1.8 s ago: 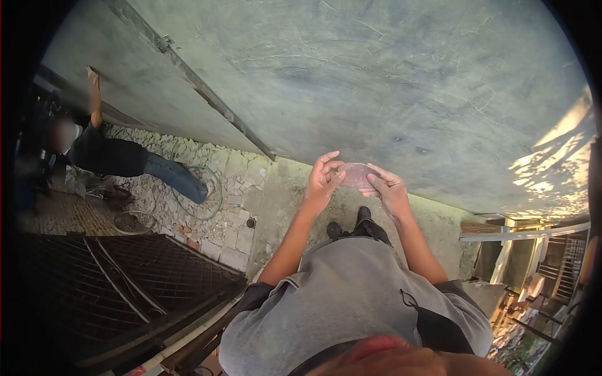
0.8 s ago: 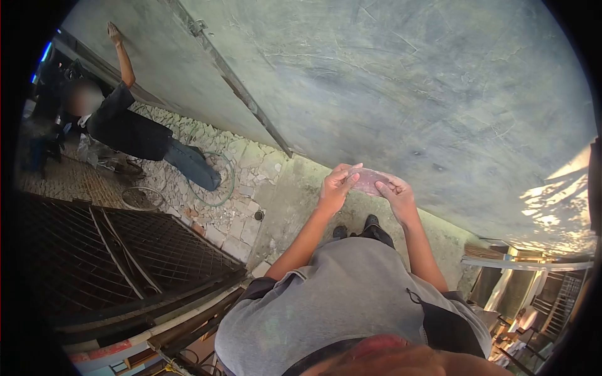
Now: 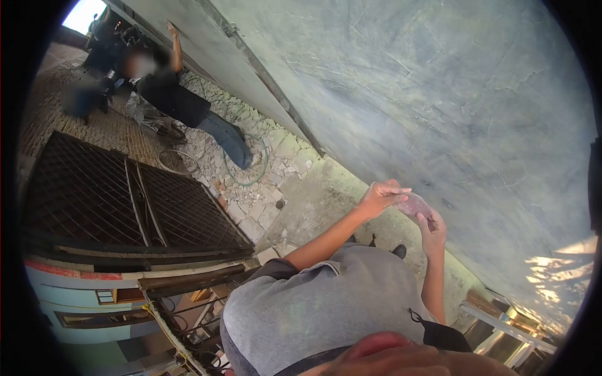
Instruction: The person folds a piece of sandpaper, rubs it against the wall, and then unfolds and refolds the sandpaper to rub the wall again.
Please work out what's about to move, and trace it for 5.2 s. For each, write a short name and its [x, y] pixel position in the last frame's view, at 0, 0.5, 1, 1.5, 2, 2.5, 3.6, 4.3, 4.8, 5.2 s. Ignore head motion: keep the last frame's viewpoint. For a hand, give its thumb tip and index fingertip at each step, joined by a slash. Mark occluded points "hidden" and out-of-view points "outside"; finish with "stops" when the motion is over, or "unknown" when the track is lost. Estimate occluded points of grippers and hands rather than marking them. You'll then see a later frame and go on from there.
pinkish-brown piece of sandpaper: [414, 207] [470, 226] [540, 259] hidden [576, 279] [566, 267] [437, 218] [289, 55] [284, 38] [292, 49]
left hand: [405, 200]/[410, 190] [464, 217]/[472, 208] [473, 179]/[470, 160] [452, 173]/[435, 149] [433, 176]/[408, 151] [418, 181]/[393, 157] [436, 230]/[436, 221] [297, 56]/[286, 48] [304, 42]/[282, 35] [297, 53]/[286, 49]
right hand: [419, 214]/[421, 203] [474, 230]/[473, 218] [541, 269]/[545, 263] unknown

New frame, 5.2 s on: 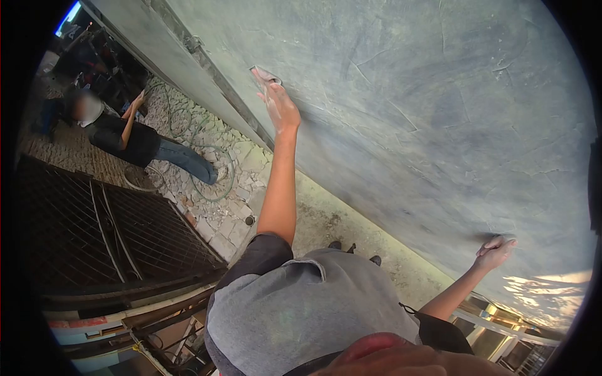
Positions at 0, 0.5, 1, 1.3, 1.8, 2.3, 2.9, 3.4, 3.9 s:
pinkish-brown piece of sandpaper: [266, 75] [261, 72] [280, 83] [310, 104] [309, 104] [305, 102] [283, 87] [388, 154] [381, 143]
left hand: [273, 84]/[258, 73] [300, 102]/[276, 81] [304, 93]/[277, 77] [333, 115]/[307, 99] [325, 114]/[314, 103] [321, 113]/[304, 98] [303, 93]/[276, 82] [407, 190]/[385, 148] [402, 172]/[375, 136]
right hand: [516, 243]/[491, 249] [517, 241]/[490, 247] [516, 240]/[490, 247] [515, 239]/[490, 248] [515, 238]/[490, 248] [515, 238]/[489, 248] [515, 237]/[489, 246] [513, 237]/[490, 245] [517, 265]/[495, 268]

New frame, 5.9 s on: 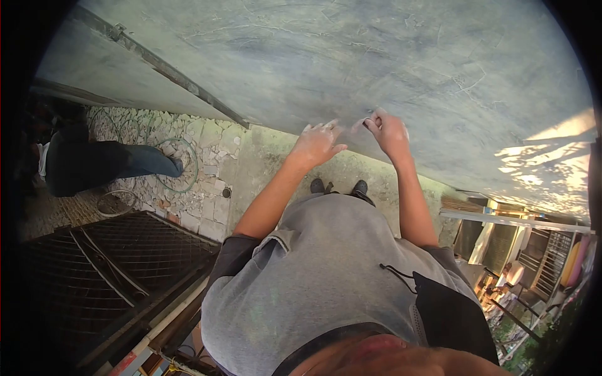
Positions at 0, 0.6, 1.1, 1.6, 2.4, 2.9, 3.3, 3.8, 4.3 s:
pinkish-brown piece of sandpaper: [360, 125] [374, 124] [385, 106] [515, 114] [514, 123] [513, 122] [518, 121] [358, 113] [331, 101]
left hand: [343, 146]/[338, 127] [346, 166]/[346, 146] [348, 171]/[348, 154] [310, 142]/[320, 122] [274, 137]/[274, 123] [270, 137]/[273, 124] [270, 139]/[268, 125] [301, 131]/[301, 119] [332, 102]/[335, 106]
right hand: [365, 129]/[369, 132] [376, 118]/[378, 123] [388, 113]/[394, 116] [512, 122]/[513, 126] [514, 132]/[516, 137] [514, 130]/[515, 134] [517, 120]/[520, 125] [377, 112]/[378, 108] [398, 111]/[396, 107]

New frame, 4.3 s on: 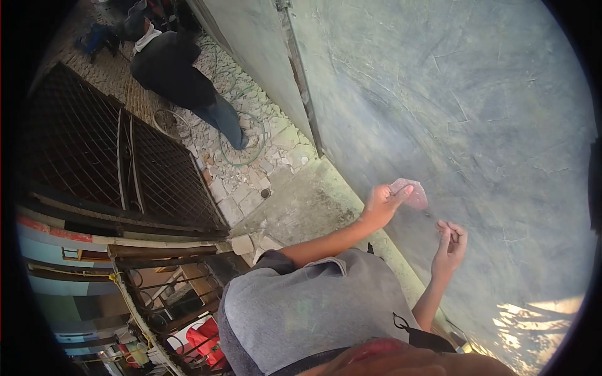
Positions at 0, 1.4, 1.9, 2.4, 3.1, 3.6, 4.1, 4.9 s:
pinkish-brown piece of sandpaper: [411, 194] [476, 163] [478, 175] [464, 148] [440, 167] [452, 176] [479, 186] [474, 183]
left hand: [412, 195]/[411, 198] [486, 188]/[471, 156] [485, 199]/[472, 168] [474, 168]/[453, 138] [450, 179]/[427, 157] [462, 192]/[443, 164] [485, 212]/[474, 177] [482, 206]/[469, 174]

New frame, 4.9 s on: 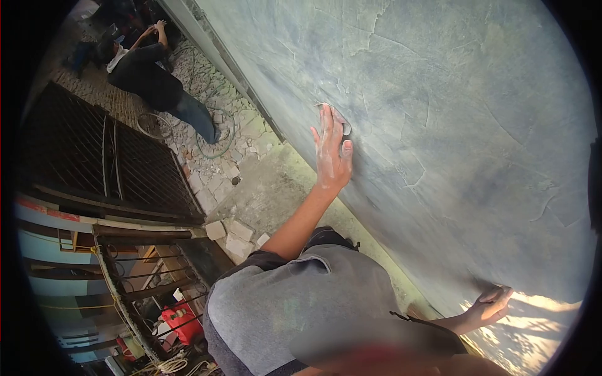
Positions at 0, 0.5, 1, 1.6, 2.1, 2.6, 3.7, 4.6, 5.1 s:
pinkish-brown piece of sandpaper: [338, 118] [338, 120] [335, 118] [324, 106] [323, 105] [316, 105] [251, 56] [259, 75] [256, 77]
left hand: [350, 141]/[336, 111] [350, 139]/[336, 110] [347, 137]/[331, 107] [335, 120]/[315, 100] [336, 110]/[312, 100] [333, 110]/[304, 100] [261, 63]/[252, 51] [242, 61]/[244, 62] [253, 75]/[257, 76]
right hand: [516, 291]/[490, 305] [515, 292]/[489, 305] [515, 291]/[488, 306] [511, 290]/[488, 302] [511, 289]/[487, 303] [512, 289]/[486, 303] [458, 256]/[414, 269] [371, 108]/[352, 145] [374, 94]/[353, 130]

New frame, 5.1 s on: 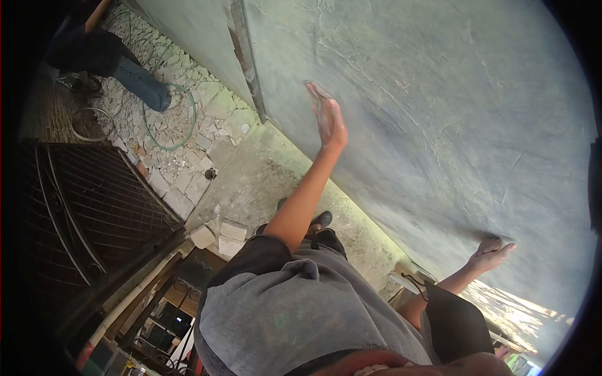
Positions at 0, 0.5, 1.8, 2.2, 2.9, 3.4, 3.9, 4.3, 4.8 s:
pinkish-brown piece of sandpaper: [320, 91] [287, 78] [314, 81] [331, 93] [313, 107] [370, 238] [388, 246] [390, 246] [384, 250]
left hand: [328, 95]/[310, 84] [311, 89]/[296, 82] [322, 83]/[298, 68] [342, 94]/[313, 77] [305, 115]/[300, 107] [363, 235]/[363, 231] [376, 246]/[379, 241] [377, 244]/[379, 236] [377, 249]/[379, 241]
right hand: [515, 246]/[492, 254] [517, 249]/[491, 254] [514, 252]/[488, 253] [513, 248]/[489, 252] [483, 236]/[470, 248] [365, 245]/[366, 234] [394, 250]/[391, 243] [393, 252]/[392, 245] [380, 254]/[382, 246]

